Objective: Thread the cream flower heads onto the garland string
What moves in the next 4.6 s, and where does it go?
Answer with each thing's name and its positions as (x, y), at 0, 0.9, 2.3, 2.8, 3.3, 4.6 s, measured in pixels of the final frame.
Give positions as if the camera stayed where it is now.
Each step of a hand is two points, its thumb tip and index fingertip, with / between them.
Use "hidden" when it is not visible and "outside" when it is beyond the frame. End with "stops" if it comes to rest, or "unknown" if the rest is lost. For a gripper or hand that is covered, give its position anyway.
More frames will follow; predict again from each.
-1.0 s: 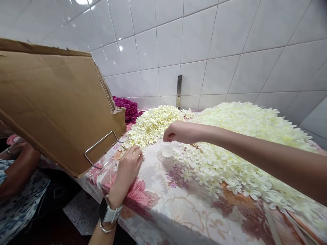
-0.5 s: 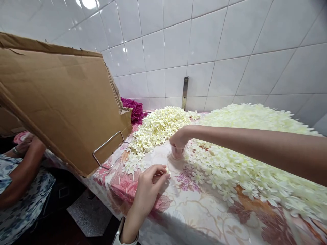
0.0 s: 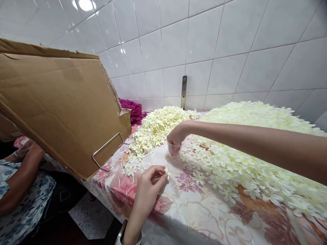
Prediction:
cream flower head: (167, 173) (165, 170) hidden hidden hidden (254, 152)
left hand: (166, 174)/(167, 177) (169, 173)/(165, 168) (253, 147)/(226, 129) (241, 148)/(228, 135) (245, 146)/(239, 138) (254, 153)/(260, 157)
right hand: (157, 128)/(157, 125) (165, 138)/(164, 142) (269, 144)/(265, 157) (269, 139)/(248, 139) (269, 140)/(246, 137) (263, 153)/(259, 159)

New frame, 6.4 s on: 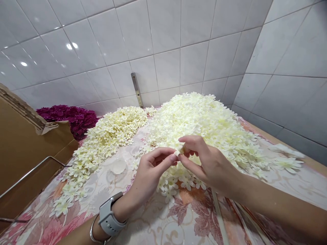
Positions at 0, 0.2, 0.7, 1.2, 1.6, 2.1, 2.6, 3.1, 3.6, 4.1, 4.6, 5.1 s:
cream flower head: (178, 150) (175, 152) (178, 150) (178, 154) (179, 157) (176, 154) (174, 154) (175, 154) (175, 153) (172, 152) (173, 151) (174, 154)
cream flower head: hidden hidden hidden hidden hidden hidden hidden (185, 143) (183, 156) hidden hidden hidden
left hand: (178, 155)/(181, 155) (178, 156)/(182, 154) (177, 154)/(182, 156) (179, 155)/(184, 160) (181, 158)/(181, 155) (180, 162)/(174, 150) (176, 156)/(169, 147) (177, 157)/(170, 147) (177, 158)/(170, 148) (173, 153)/(167, 146) stops
right hand: (181, 154)/(174, 143) (179, 154)/(170, 149) (183, 151)/(186, 162) (182, 152)/(187, 164) (180, 158)/(176, 157) (180, 152)/(181, 158) (182, 149)/(182, 148) (185, 143)/(186, 142) (186, 152)/(186, 159) (184, 143)/(184, 142) (190, 138)/(191, 139) (180, 152)/(181, 158)

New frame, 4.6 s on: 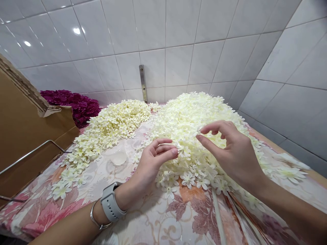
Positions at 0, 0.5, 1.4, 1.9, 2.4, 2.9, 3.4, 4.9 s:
cream flower head: (178, 148) (180, 150) (177, 153) (177, 154) (181, 152) (158, 138) (171, 144) (178, 149)
left hand: (179, 150)/(173, 143) (180, 151)/(174, 144) (175, 151)/(177, 140) (186, 154)/(185, 159) (181, 149)/(180, 155) (161, 134)/(161, 129) (173, 140)/(173, 136) (183, 151)/(183, 145)
right hand: (198, 136)/(199, 138) (187, 149)/(186, 155) (191, 141)/(190, 145) (184, 155)/(185, 163) (183, 149)/(193, 163) (204, 130)/(197, 125) (200, 133)/(197, 131) (212, 136)/(211, 140)

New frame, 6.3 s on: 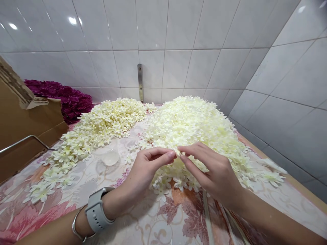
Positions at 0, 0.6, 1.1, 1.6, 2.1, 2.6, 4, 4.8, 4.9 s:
left hand: (178, 155)/(180, 157) (184, 162)/(180, 161) (177, 158)/(177, 162) (180, 158)/(184, 155) (180, 160)/(179, 161) (178, 158)/(178, 161) (177, 158)/(175, 163) (180, 163)/(184, 165) (178, 163)/(182, 165)
right hand: (184, 158)/(177, 155) (179, 161)/(183, 167) (192, 143)/(196, 131) (184, 154)/(182, 160) (179, 159)/(179, 163) (200, 141)/(198, 142) (202, 134)/(203, 136) (184, 163)/(178, 167) (186, 161)/(182, 166)

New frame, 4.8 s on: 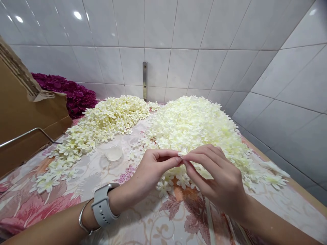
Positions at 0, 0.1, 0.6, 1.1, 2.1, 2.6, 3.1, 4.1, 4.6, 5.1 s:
cream flower head: (182, 154) (181, 155) (180, 154) (186, 155) (187, 151) (186, 154) (184, 159) (190, 160) (184, 155) (183, 150)
left hand: (185, 160)/(189, 163) (182, 161)/(186, 163) (181, 157)/(181, 150) (187, 158)/(187, 162) (186, 156)/(187, 153) (187, 156)/(189, 162) (185, 155)/(184, 161) (190, 171)/(189, 161) (181, 152)/(181, 160) (177, 148)/(177, 152)
right hand: (189, 161)/(184, 164) (191, 159)/(187, 164) (202, 138)/(197, 134) (189, 154)/(190, 163) (190, 153)/(189, 157) (189, 158)/(190, 158) (186, 160)/(185, 168) (187, 162)/(192, 178) (190, 155)/(197, 171) (194, 147)/(201, 161)

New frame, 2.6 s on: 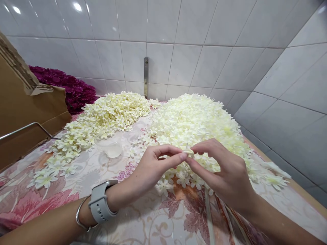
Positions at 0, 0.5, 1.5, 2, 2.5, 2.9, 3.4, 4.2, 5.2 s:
cream flower head: (188, 152) (185, 157) (191, 158) (185, 154) (184, 148) (184, 148) (190, 151) (188, 156) hidden
left hand: (188, 155)/(190, 161) (186, 153)/(185, 160) (191, 169)/(191, 160) (182, 150)/(182, 159) (178, 146)/(178, 150) (177, 150)/(179, 148) (181, 160)/(192, 150) (192, 161)/(190, 163) (157, 131)/(157, 118)
right hand: (190, 157)/(192, 157) (187, 159)/(186, 167) (188, 161)/(193, 177) (192, 153)/(198, 170) (195, 146)/(203, 159) (196, 149)/(193, 154) (189, 153)/(184, 156) (186, 157)/(188, 168) (222, 124)/(219, 135)

